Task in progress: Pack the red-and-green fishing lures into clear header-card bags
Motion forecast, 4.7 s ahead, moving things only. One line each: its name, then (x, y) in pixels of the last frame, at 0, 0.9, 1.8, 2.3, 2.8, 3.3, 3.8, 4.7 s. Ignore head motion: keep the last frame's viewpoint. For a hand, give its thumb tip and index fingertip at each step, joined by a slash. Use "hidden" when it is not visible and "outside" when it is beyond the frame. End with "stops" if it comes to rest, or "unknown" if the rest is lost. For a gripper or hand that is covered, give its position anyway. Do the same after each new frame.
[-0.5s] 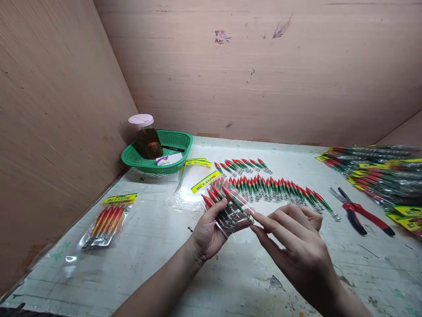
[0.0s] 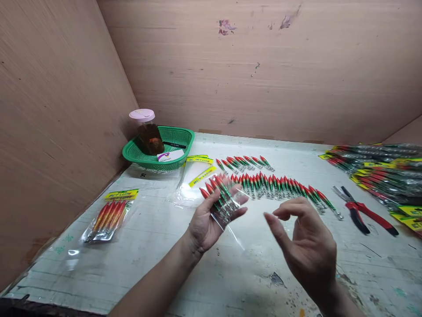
clear header-card bag of lures: (218, 199) (212, 195) (224, 200) (228, 202) (247, 238) (248, 229) (249, 236) (248, 235)
red-and-green fishing lure: (219, 194) (210, 188) (222, 199) (227, 201) (247, 235) stops
red-and-green fishing lure: (224, 191) (216, 187) (228, 195) (233, 197) (251, 235) stops
red-and-green fishing lure: hidden (282, 229) (239, 198) (243, 199) (256, 233) stops
left hand: (220, 190)/(229, 181) (215, 188)/(222, 180) (227, 195)/(236, 187) (233, 200)/(245, 195) (242, 226)/(236, 232) (244, 259)/(258, 237) (246, 274)/(233, 250) (242, 271)/(230, 246)
right hand: (265, 214)/(274, 218) (312, 274)/(310, 256) (265, 224)/(257, 223) (265, 221)/(263, 222) (274, 258)/(271, 265) (272, 258)/(270, 272) (250, 288)/(248, 293) (253, 282)/(252, 293)

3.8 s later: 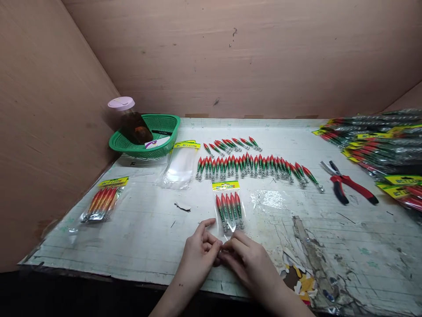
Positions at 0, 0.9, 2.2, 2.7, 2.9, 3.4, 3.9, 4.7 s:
left hand: (222, 242)/(216, 224) (220, 240)/(213, 221) (220, 237)/(233, 213) (220, 235)/(234, 213) (217, 238)/(231, 211) (221, 249)/(235, 239) (224, 236)/(237, 219) (225, 230)/(233, 228)
right hand: (226, 252)/(223, 257) (227, 248)/(226, 256) (233, 232)/(227, 224) (230, 228)/(225, 222) (233, 234)/(229, 225) (249, 253)/(240, 250) (241, 232)/(234, 233) (234, 228)/(236, 230)

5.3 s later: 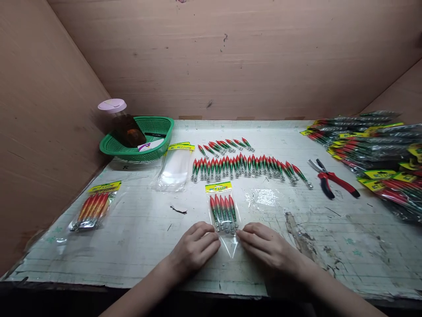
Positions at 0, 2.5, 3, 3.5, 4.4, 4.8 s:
clear header-card bag of lures: (224, 213) (410, 183) (407, 183) (403, 184) stops
clear bag with yellow header card: hidden hidden hidden (177, 166) (206, 172) (206, 179)
red-and-green fishing lure: (301, 175) (301, 175) (301, 175) (301, 175) (307, 174) (278, 181)
right hand: (250, 248)/(238, 247) outside/(417, 187) unknown

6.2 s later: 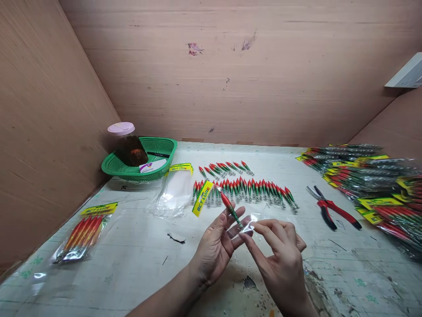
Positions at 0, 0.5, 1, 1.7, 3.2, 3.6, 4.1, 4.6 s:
clear bag with yellow header card: (226, 217) (223, 220) (218, 218) (224, 223) (227, 221) (227, 222) (226, 229) (225, 226)
red-and-green fishing lure: (230, 209) (223, 219) (213, 217) (221, 222) (223, 224) (221, 227) (217, 228) (217, 227)
red-and-green fishing lure: (291, 198) (291, 198) (291, 198) (290, 198) (235, 219) (227, 222) (222, 225) (222, 224)
left hand: (225, 213)/(234, 207) (221, 211)/(230, 204) (219, 211)/(226, 204) (226, 215)/(235, 212) (230, 218)/(239, 215) (224, 214)/(234, 206) stops
right hand: (247, 234)/(248, 228) (249, 236)/(241, 227) (298, 211)/(295, 205) (294, 208)/(288, 203) (254, 241)/(246, 233) (254, 240)/(249, 238) (292, 207)/(291, 204) (298, 209)/(294, 205)

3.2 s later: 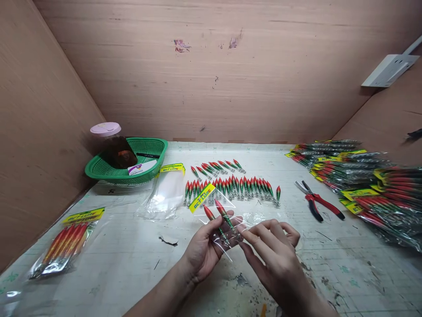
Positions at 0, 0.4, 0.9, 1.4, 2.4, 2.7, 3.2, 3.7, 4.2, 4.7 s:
red-and-green fishing lure: (215, 223) (213, 227) (209, 227) (209, 226) (207, 225) (211, 228) (209, 228) (207, 224) (207, 227) (209, 228)
red-and-green fishing lure: (226, 217) (215, 222) (212, 226) (212, 225) (210, 222) (213, 224) (210, 224) stops
red-and-green fishing lure: (278, 195) (278, 195) (278, 195) (279, 195) (244, 259) (226, 225) (217, 219) (211, 217) stops
red-and-green fishing lure: hidden hidden hidden hidden (269, 190) (269, 190) (269, 190) (269, 190) (279, 189) (246, 241)
left hand: (222, 217)/(231, 213) (215, 213)/(225, 205) (212, 209)/(220, 203) (215, 211)/(222, 204) (213, 208)/(221, 204) (218, 210)/(226, 208) (217, 210)/(225, 207) (209, 208)/(219, 204) (213, 210)/(221, 206) (215, 211)/(223, 208)
right hand: (245, 238)/(237, 231) (245, 238)/(239, 236) (282, 202)/(281, 200) (287, 204)/(284, 200) (282, 293)/(277, 293) (254, 249)/(241, 242) (249, 239)/(237, 226) (276, 215)/(271, 202) (277, 198)/(277, 198) (265, 277)/(255, 267)

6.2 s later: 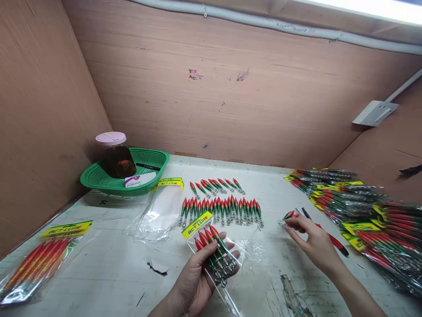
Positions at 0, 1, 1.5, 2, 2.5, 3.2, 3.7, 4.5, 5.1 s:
clear bag with yellow header card: (214, 254) (211, 251) (209, 249) (211, 250) (213, 253) (227, 271) (229, 275) (229, 277) (230, 280)
red-and-green fishing lure: (206, 256) (203, 254) (201, 252) (203, 253) (205, 257) (219, 268) (220, 276) (219, 279) (220, 281)
red-and-green fishing lure: (211, 252) (208, 250) (206, 248) (209, 249) (210, 253) (223, 267) (224, 275) (224, 276) (225, 280)
red-and-green fishing lure: (216, 248) (214, 247) (212, 245) (214, 245) (216, 250) (228, 265) (230, 273) (229, 275) (230, 278)
red-and-green fishing lure: (222, 244) (219, 243) (217, 240) (220, 241) (221, 244) (233, 265) (236, 274) (236, 275) (237, 279)
pair of red-and-green fishing lures: (289, 217) (282, 227) stops
red-and-green fishing lure: (258, 212) (258, 212) (269, 212) (256, 227) (235, 251) (236, 262) (240, 270) (240, 271) (241, 275)
left hand: (216, 240)/(220, 235) (219, 242)/(217, 234) (216, 239)/(217, 232) (215, 240)/(218, 235) (218, 242)/(224, 238) (220, 254)/(213, 247) outside/(211, 291) outside/(207, 291) outside
right hand: (284, 226)/(285, 225) (287, 240)/(282, 235) (274, 227)/(271, 225) unknown

